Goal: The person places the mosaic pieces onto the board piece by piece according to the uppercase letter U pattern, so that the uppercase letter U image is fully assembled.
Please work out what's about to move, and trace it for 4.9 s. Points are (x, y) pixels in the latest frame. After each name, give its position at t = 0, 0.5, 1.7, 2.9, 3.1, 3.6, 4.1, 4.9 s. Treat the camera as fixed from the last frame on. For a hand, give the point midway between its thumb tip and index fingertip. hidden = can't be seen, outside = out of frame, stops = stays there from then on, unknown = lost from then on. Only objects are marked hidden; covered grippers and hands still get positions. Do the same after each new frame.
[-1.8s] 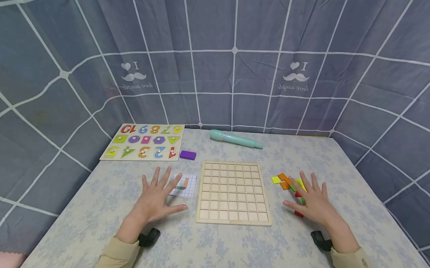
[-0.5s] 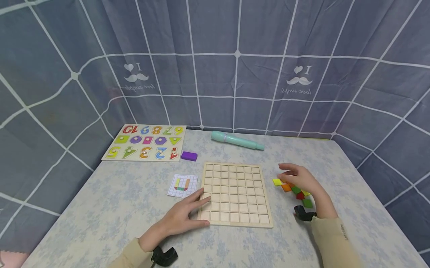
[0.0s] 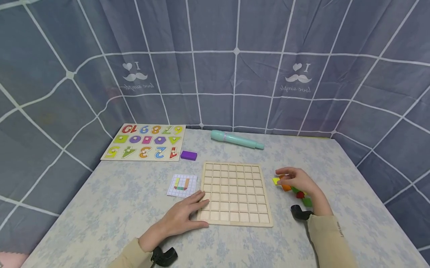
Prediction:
yellow square tile: (276, 181) (277, 181) (274, 178) (226, 161) (221, 163) (216, 170) (216, 173) (217, 173)
right hand: (275, 177) (275, 180) (272, 178) (225, 160) (219, 162) (214, 169) (213, 173) (216, 172)

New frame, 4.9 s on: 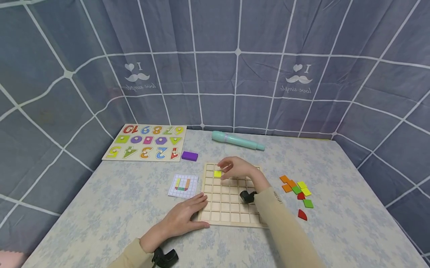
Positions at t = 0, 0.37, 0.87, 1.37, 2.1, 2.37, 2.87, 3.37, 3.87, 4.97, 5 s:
yellow square tile: (302, 185) (302, 185) (302, 185) (302, 185) (302, 185) (302, 185) (302, 182) (302, 181) (303, 181) (304, 170) (304, 169)
right hand: (217, 171) (241, 163) (282, 158) (299, 166) (304, 175) (303, 177) (301, 180) (301, 181) (301, 181) (303, 169) (302, 169)

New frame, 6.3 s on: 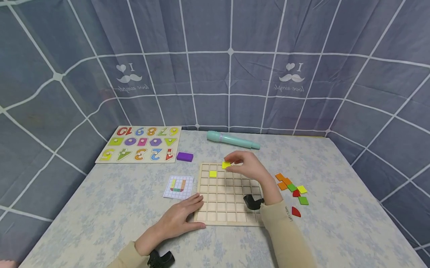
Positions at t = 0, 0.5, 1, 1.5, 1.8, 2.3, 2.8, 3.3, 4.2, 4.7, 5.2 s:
yellow square tile: (226, 165) (213, 176) (212, 179) stops
right hand: (223, 165) (209, 175) (208, 179) (209, 179) (213, 173) (241, 159) (284, 156) (298, 166) (299, 178) (298, 181) (298, 183)

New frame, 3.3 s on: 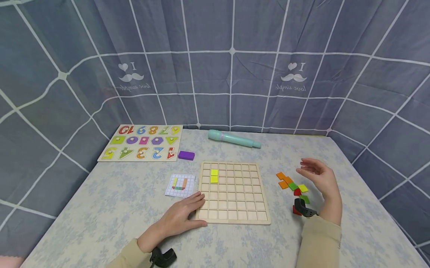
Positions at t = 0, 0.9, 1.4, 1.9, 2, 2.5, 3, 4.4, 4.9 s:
yellow square tile: (303, 188) (303, 188) (303, 188) (302, 185) (302, 185) (302, 185) (302, 183) (263, 152) (224, 166)
right hand: (299, 165) (300, 177) (299, 180) (299, 182) (299, 182) (299, 184) (299, 183) (260, 154) (220, 166)

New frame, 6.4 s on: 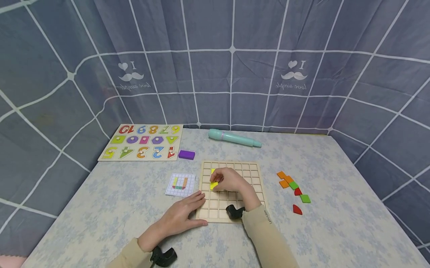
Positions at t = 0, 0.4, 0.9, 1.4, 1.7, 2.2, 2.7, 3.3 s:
right hand: (210, 187) (210, 185) (223, 170) (254, 159) (276, 158) (298, 171) (302, 177) (298, 188)

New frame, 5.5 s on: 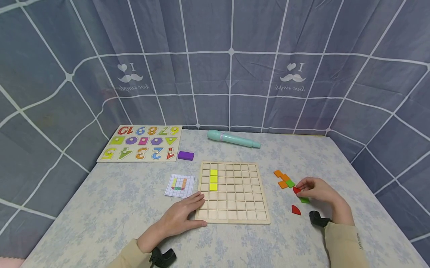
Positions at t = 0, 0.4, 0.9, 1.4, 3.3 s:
red quarter-circle tile: (296, 190) (292, 186) (276, 178) (242, 177) (213, 194)
right hand: (295, 193) (291, 188) (276, 180) (241, 180) (212, 196)

